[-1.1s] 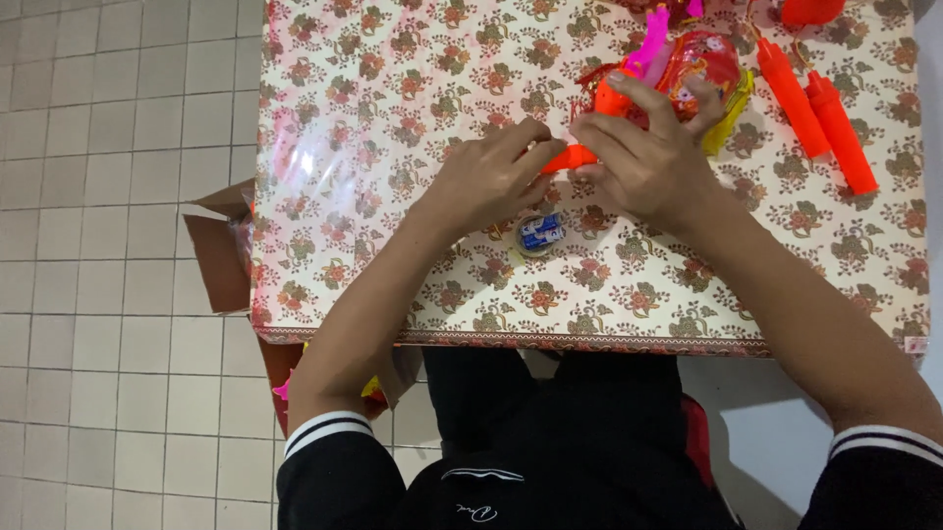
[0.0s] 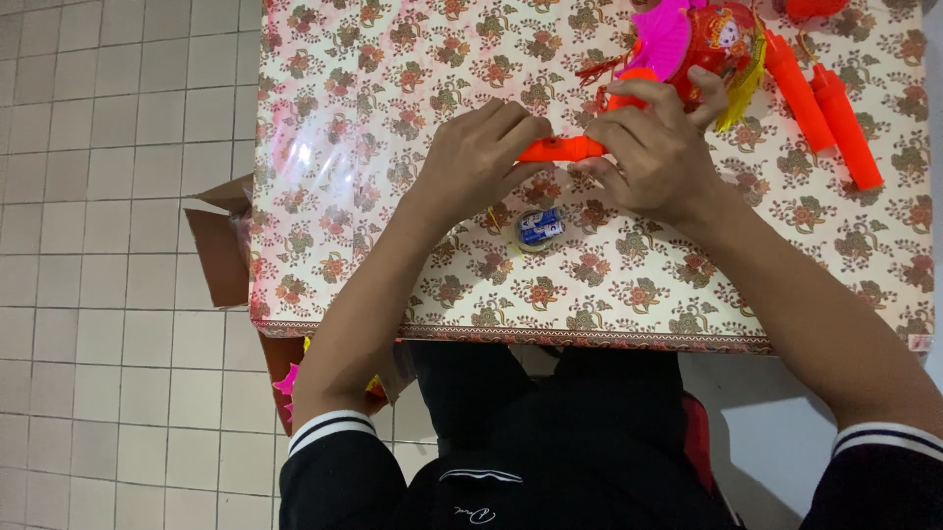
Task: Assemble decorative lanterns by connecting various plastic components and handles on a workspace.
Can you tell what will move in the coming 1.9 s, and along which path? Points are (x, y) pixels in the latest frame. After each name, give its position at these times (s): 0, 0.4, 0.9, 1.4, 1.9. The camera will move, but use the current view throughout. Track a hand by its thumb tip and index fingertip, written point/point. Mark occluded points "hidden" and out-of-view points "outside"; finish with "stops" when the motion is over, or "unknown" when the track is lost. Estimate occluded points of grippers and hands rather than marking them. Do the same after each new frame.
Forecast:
rounded orange plastic piece: (632, 88) (640, 80) (646, 94) (653, 102) (651, 124)
right hand: (576, 162)/(594, 131) (574, 172)/(590, 127) (579, 144)/(593, 142) (577, 162)/(591, 148) (547, 194)/(587, 151)

